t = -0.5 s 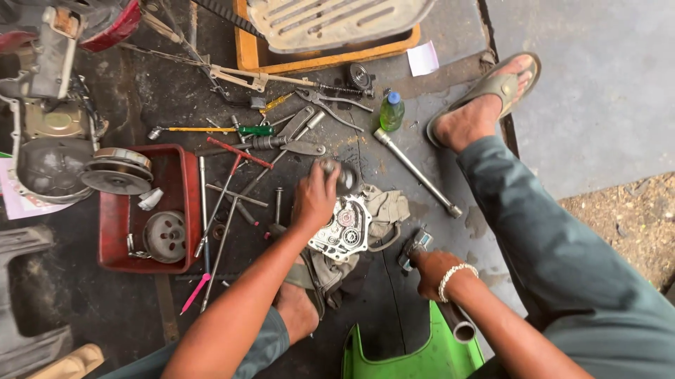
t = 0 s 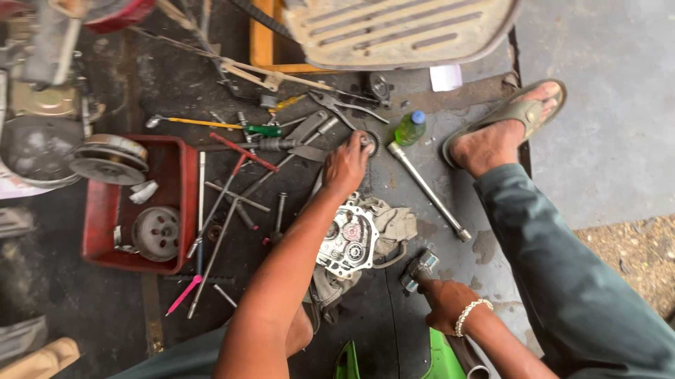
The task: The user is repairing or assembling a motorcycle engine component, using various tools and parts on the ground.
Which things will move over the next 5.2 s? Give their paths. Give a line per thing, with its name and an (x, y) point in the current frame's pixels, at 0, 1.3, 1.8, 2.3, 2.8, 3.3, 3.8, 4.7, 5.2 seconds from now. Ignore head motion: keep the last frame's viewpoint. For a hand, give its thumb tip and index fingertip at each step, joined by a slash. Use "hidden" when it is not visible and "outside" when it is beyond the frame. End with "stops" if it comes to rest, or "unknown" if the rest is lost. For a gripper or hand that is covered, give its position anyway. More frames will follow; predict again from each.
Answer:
steel gear with shaft: (365, 143) hidden (375, 155) stops
hammer with metal pipe handle: (445, 314) hidden hidden hidden (488, 296) (489, 300) (499, 262) (459, 263) (491, 255)
metal punch with round flat head: hidden hidden hidden (294, 239) (448, 238) (425, 236) (435, 227) (435, 230) (436, 224)

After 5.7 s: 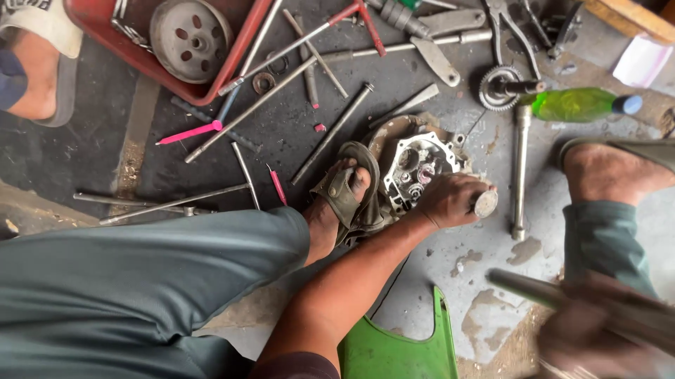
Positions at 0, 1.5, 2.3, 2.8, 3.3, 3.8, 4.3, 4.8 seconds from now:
hammer with metal pipe handle: (591, 305) (549, 272) (524, 268) (491, 287) (493, 323) stops
metal punch with round flat head: (483, 203) (476, 205) (469, 217) (462, 229) (446, 283) (430, 292) (385, 253) (387, 250)
left hand: (485, 210)/(492, 189) (481, 214)/(483, 195) (491, 208)/(479, 209) (488, 245)/(481, 246) (435, 304)/(428, 302) (416, 322)/(409, 318) (377, 277)/(370, 277) (385, 277)/(380, 276)
right hand: (611, 288)/(608, 298) (519, 256)/(544, 255) (499, 252)/(513, 248) (473, 253)/(481, 247) (480, 240)/(477, 233) (460, 233)/(458, 229) (434, 185)/(442, 181) (432, 185)/(436, 180)

